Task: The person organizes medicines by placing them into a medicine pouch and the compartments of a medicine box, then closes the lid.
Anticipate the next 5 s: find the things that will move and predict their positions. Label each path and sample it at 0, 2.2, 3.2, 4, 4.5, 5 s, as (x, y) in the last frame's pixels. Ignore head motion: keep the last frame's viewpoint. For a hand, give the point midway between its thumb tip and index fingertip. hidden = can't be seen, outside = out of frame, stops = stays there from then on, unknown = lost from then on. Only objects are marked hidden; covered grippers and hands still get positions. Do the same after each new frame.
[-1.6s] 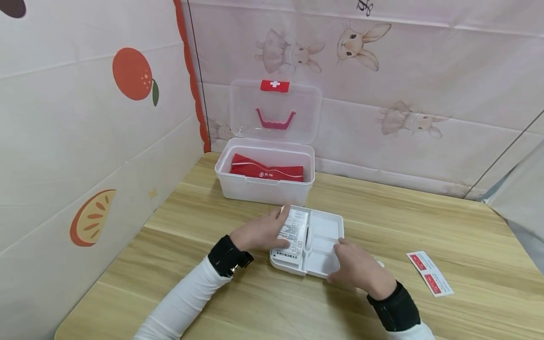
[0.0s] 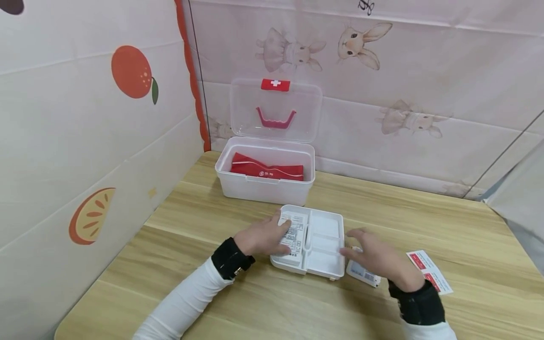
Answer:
red and white bandage strip: (430, 272) hidden (384, 212) (333, 234) (330, 231) (329, 236)
left hand: (287, 235) (287, 235) (300, 226) (328, 234) (319, 236) (323, 232)

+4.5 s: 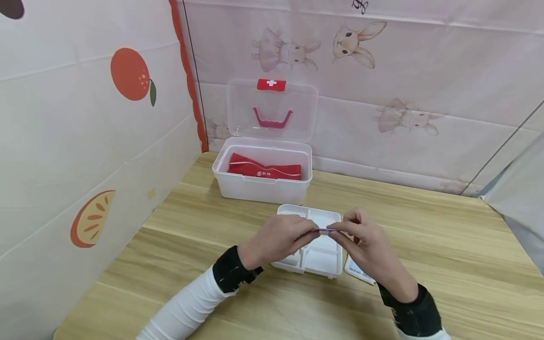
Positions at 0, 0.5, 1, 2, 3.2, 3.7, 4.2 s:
red and white bandage strip: (326, 230) (324, 235) (323, 241) (320, 260) stops
blue and white sachet: (358, 270) (358, 270) (358, 270) (358, 270) (358, 270) (363, 263) (362, 229)
left hand: (316, 235) (319, 231) (313, 240) (305, 263) (306, 264) (311, 262) (313, 248)
right hand: (325, 235) (324, 234) (322, 236) (318, 255) (346, 253) (359, 267) (357, 238)

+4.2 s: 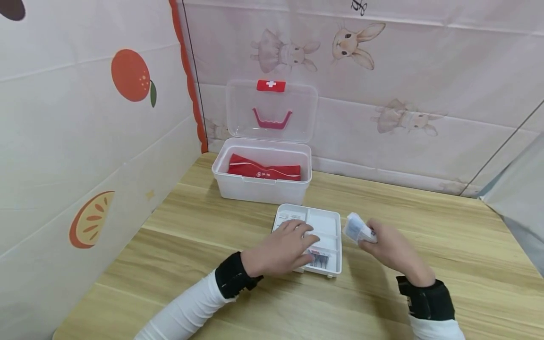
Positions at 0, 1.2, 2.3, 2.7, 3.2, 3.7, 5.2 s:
blue and white sachet: (360, 230) hidden (295, 214) (311, 212) (333, 210) (314, 203) (354, 206)
left hand: (313, 248) (324, 222) (318, 226) (316, 219) (325, 225) (317, 219) (320, 208)
right hand: (357, 239) (333, 226) (321, 227) (321, 223) (327, 217) (323, 215) (333, 209)

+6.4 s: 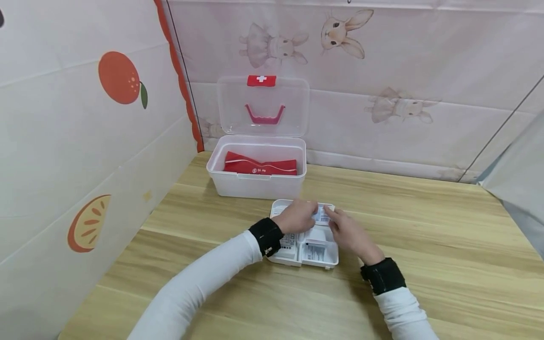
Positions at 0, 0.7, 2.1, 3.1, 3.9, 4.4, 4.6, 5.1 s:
white printed medicine carton: (286, 241) (286, 241) (286, 241) (286, 241) (286, 241) (286, 241) (286, 241) (269, 238)
left hand: (310, 217) (313, 222) (318, 227) (311, 237) (278, 218) (274, 241) stops
right hand: (323, 214) (322, 216) (322, 226) (316, 229) (315, 234) (317, 241) stops

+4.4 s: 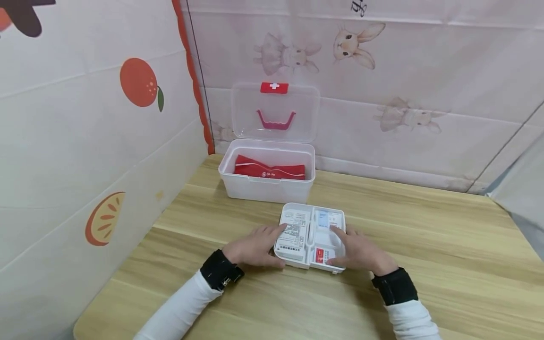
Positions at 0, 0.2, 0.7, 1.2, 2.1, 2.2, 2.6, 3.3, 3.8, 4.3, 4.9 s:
white printed medicine carton: (292, 234) (292, 234) (288, 236) (271, 222) (235, 151) (235, 147) (234, 143) (236, 149) (235, 152) (236, 154) (236, 158)
red and white bandage strip: (324, 256) (324, 256) (323, 260) (324, 249) (271, 173) (269, 169) (263, 162) (262, 166) (260, 167) stops
blue and white sachet: (328, 221) (328, 221) (328, 220) (330, 200) (280, 140) (279, 138) (273, 134) (272, 139) (269, 142) (269, 144) (269, 149)
white compartment tray: (310, 237) (310, 237) (310, 238) (306, 223) (260, 154) (259, 150) (255, 146) (254, 151) (253, 154) (253, 155) (254, 159)
left hand: (283, 243) (282, 242) (281, 245) (270, 234) (231, 164) (230, 160) (231, 154) (230, 159) (231, 161) (236, 161) (234, 164)
right hand: (325, 244) (325, 244) (326, 242) (329, 227) (277, 157) (275, 156) (271, 152) (268, 155) (267, 156) (266, 157) (262, 164)

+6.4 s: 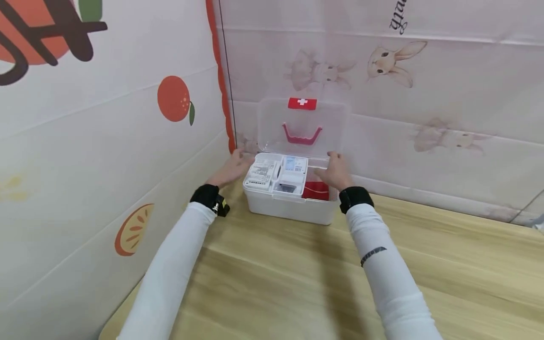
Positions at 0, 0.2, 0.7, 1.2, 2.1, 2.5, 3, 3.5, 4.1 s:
left hand: (246, 155) (246, 152) (257, 160) (254, 159) (254, 149) (253, 142) (253, 157) (256, 160) (278, 169)
right hand: (318, 162) (327, 157) (331, 164) (333, 164) (337, 153) (337, 150) (339, 157) (333, 151) (333, 161)

